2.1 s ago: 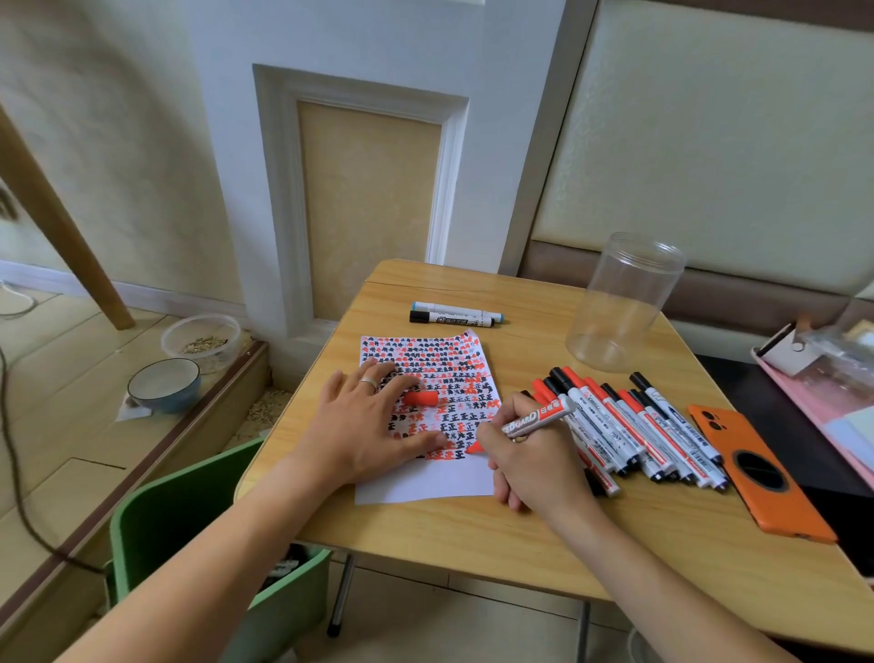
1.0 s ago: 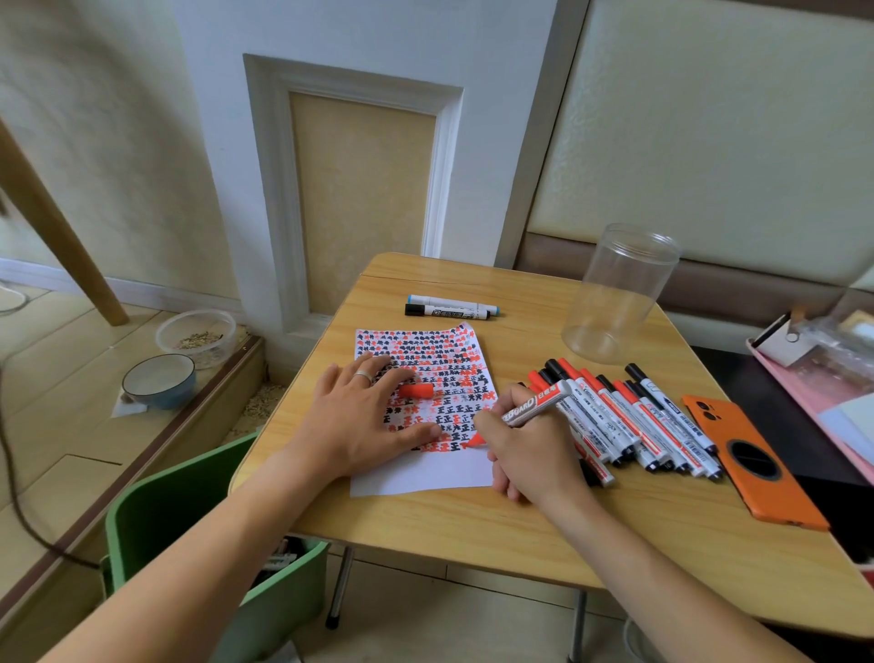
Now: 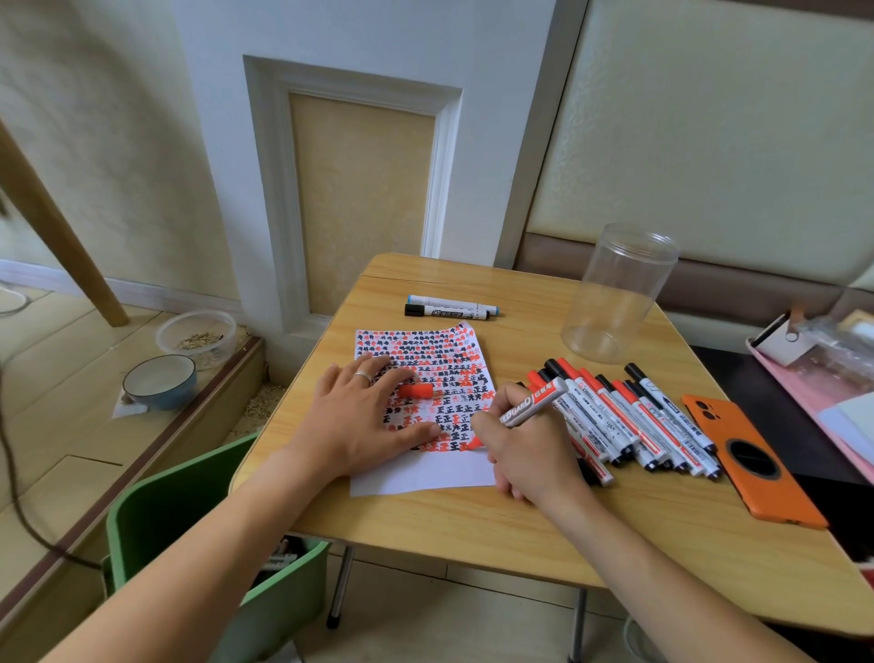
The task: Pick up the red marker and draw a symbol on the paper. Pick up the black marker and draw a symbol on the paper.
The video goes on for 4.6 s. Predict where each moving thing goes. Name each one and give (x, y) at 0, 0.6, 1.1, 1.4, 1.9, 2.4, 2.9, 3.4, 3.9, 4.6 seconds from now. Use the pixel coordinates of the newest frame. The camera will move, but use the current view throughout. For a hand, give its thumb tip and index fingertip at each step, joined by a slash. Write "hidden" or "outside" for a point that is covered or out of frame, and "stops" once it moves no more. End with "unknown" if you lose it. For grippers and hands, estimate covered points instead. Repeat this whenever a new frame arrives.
red whiteboard marker: (523, 410) (528, 406) (505, 412) (472, 401) (462, 415) (461, 414) (461, 417) (550, 389) (560, 401) (560, 401)
red marker cap: (417, 391) (423, 403) (445, 412) (433, 402) (412, 403) (414, 402) (412, 400) (525, 364) (537, 376) (537, 376)
left hand: (437, 422)/(412, 365) (436, 409)/(438, 394) (457, 420)/(461, 410) (443, 408)/(448, 403) (459, 422)/(458, 402) (457, 416)/(450, 411) (453, 416)/(447, 409) (422, 404)/(418, 377) (431, 407)/(420, 383) (412, 384)/(406, 367)
right hand: (480, 417)/(497, 431) (480, 397)/(493, 408) (462, 411)/(475, 409) (506, 380)/(482, 396) (465, 411)/(466, 415) (462, 414)/(467, 414) (461, 419)/(462, 418) (554, 401)/(547, 394) (535, 431)/(557, 405) (444, 393)/(456, 407)

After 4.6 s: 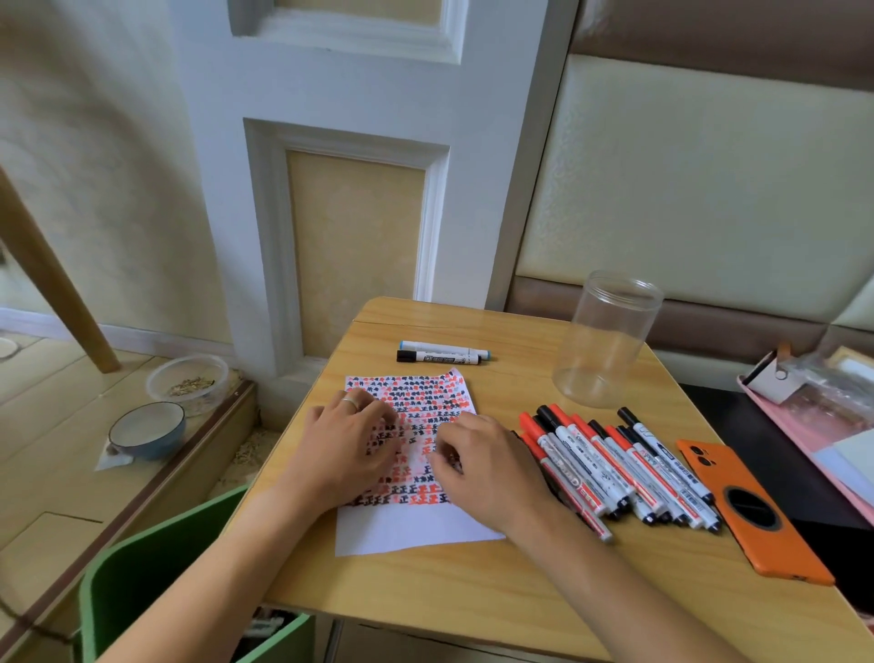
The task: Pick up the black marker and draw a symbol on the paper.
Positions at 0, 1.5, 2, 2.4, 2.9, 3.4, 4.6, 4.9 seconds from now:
black whiteboard marker: (438, 357) (436, 448) (456, 470) (478, 465) (490, 453) (504, 459) stops
black marker cap: (406, 355) hidden hidden hidden (394, 455) stops
left hand: (403, 435)/(398, 416) (429, 434)/(416, 466) (439, 449)/(424, 474) (429, 435)/(412, 457) (413, 454)/(405, 444) (425, 473)/(413, 417) (433, 477)/(409, 421) (431, 477)/(409, 418)
right hand: (435, 445)/(448, 458) (433, 456)/(440, 450) (430, 470)/(437, 464) (449, 458)/(467, 465) (497, 431)/(476, 420) (461, 448)/(457, 454) (458, 469)/(476, 482) (456, 473)/(475, 486)

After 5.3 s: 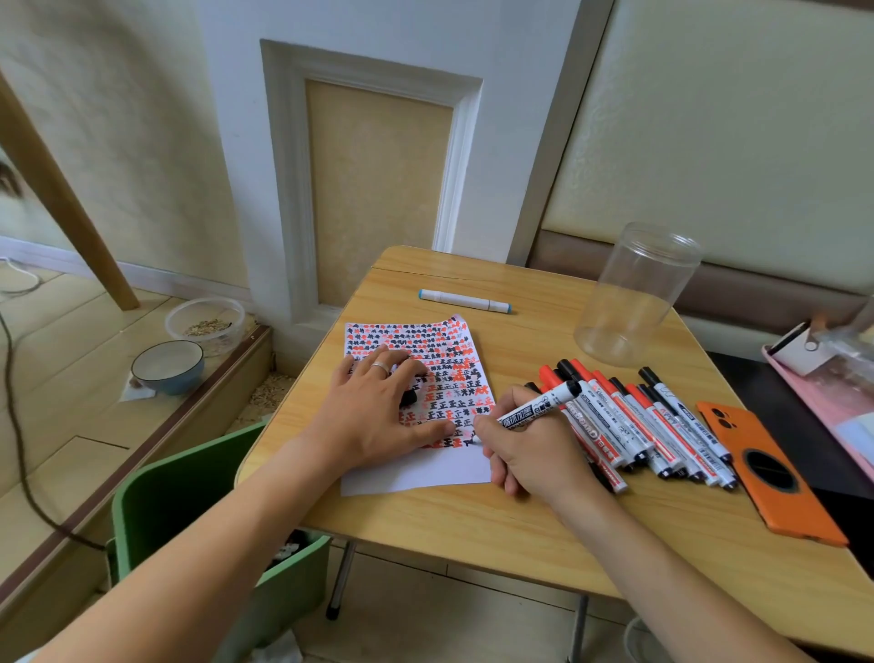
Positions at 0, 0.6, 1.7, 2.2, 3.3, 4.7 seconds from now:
black whiteboard marker: (530, 410) (523, 415) (533, 413) (526, 411) (478, 418) (604, 391)
black marker cap: (407, 398) (407, 398) (438, 399) (449, 413) (420, 407) (580, 362)
left hand: (451, 420)/(426, 366) (450, 419)/(427, 366) (433, 403)/(451, 398) (459, 412)/(472, 409) (470, 423)/(455, 417) (447, 408)/(437, 376)
right hand: (476, 416)/(495, 428) (471, 420)/(490, 431) (484, 399)/(482, 402) (477, 402)/(488, 412) (473, 411)/(476, 417) (555, 423)/(587, 400)

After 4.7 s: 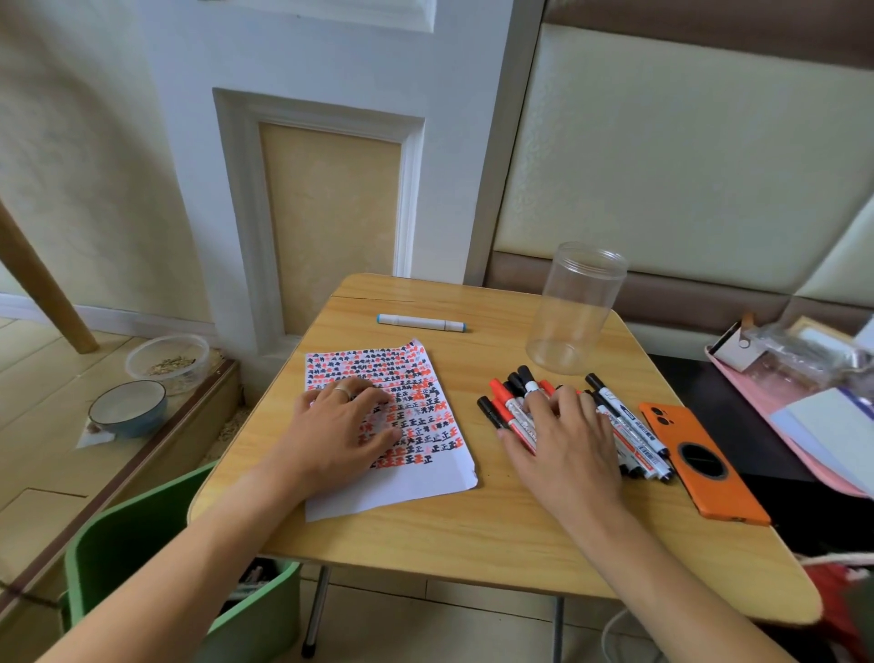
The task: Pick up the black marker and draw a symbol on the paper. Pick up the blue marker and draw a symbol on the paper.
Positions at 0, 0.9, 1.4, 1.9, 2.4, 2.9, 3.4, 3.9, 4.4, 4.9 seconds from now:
white marker with blue ends: (421, 323) (421, 323) (421, 323) (416, 320) (414, 304) (431, 372) (424, 429) (424, 427) (447, 414) (445, 395)
left hand: (399, 425)/(393, 396) (398, 410)/(392, 382) (383, 407)/(382, 377) (388, 404)/(383, 373) (385, 385)/(379, 351) (381, 394)/(372, 410) (410, 424)/(398, 443) (411, 419)/(399, 438) (396, 407)/(390, 420) (365, 411)/(383, 395)
right hand: (506, 432)/(534, 408) (506, 437)/(532, 412) (434, 420)/(425, 426) (438, 316)/(426, 312) (425, 310)/(429, 308) (439, 375)/(457, 361) (415, 439)/(417, 426) (415, 436)/(427, 427) (421, 415)/(438, 408) (455, 391)/(435, 364)

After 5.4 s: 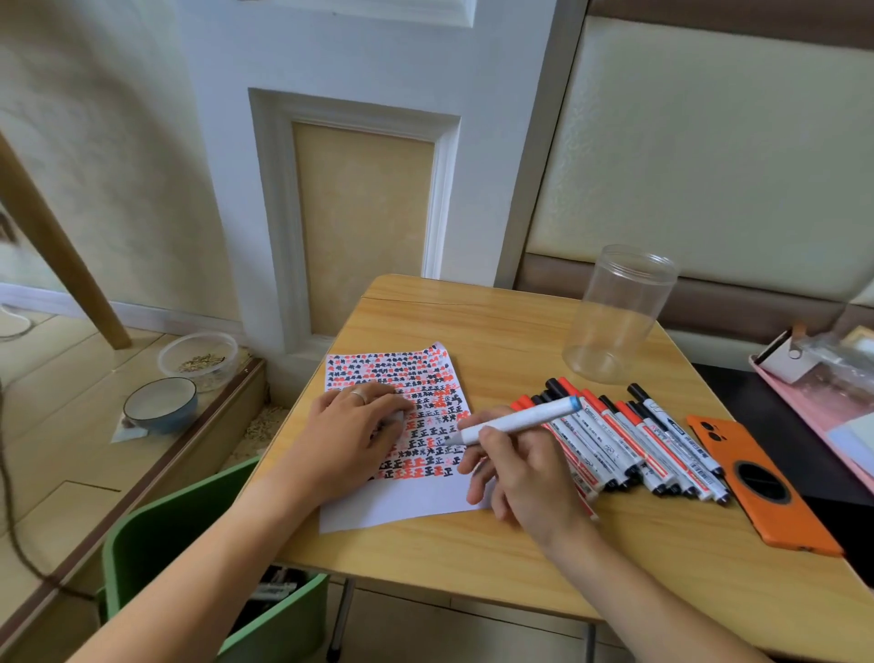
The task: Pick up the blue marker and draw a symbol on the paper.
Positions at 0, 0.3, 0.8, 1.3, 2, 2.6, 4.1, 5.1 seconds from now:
white marker with blue ends: (519, 420) (523, 428) (518, 427) (519, 426) (516, 427) (528, 427) (445, 438) (431, 410)
left hand: (400, 418)/(415, 404) (402, 421)/(414, 401) (403, 423)/(413, 402) (404, 422)/(412, 402) (404, 423)/(414, 403) (407, 423)/(418, 413) (436, 437)/(438, 434) (426, 409)/(380, 338)
right hand: (478, 424)/(463, 431) (470, 433)/(477, 455) (465, 434)/(475, 461) (467, 435)/(476, 461) (463, 437)/(471, 461) (485, 416)/(475, 445) (455, 440)/(457, 443) (449, 443)/(446, 441)

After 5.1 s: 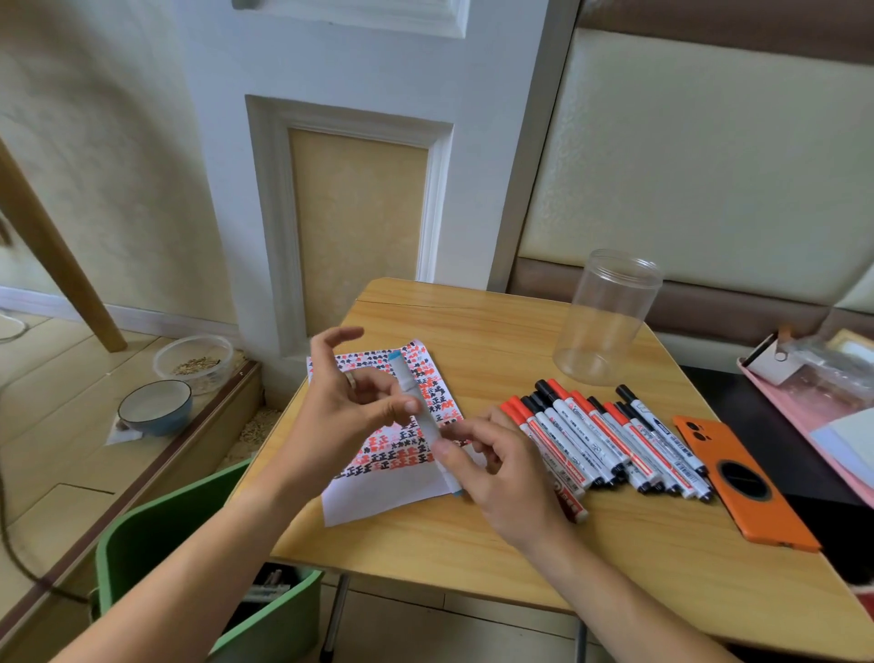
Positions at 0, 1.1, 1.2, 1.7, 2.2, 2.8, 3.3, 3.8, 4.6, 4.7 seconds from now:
white marker with blue ends: (421, 409) (436, 437) (439, 433) (436, 432) (453, 428) (463, 418) (498, 446) (499, 426) stops
white marker cap with blue end: (400, 365) hidden hidden hidden hidden (390, 423) stops
left hand: (416, 408)/(371, 339) (431, 418)/(435, 448) (434, 422)/(424, 449) (430, 417)/(417, 441) (414, 407)/(406, 428) (399, 427)/(406, 408) (396, 435)/(414, 414) (414, 446)/(415, 417) stops
right hand: (438, 441)/(436, 440) (433, 440)/(433, 429) (434, 435)/(441, 430) (422, 437)/(440, 437) (432, 430)/(455, 427) (466, 416)/(448, 394) (445, 431)/(448, 433) (446, 432)/(461, 446) stops

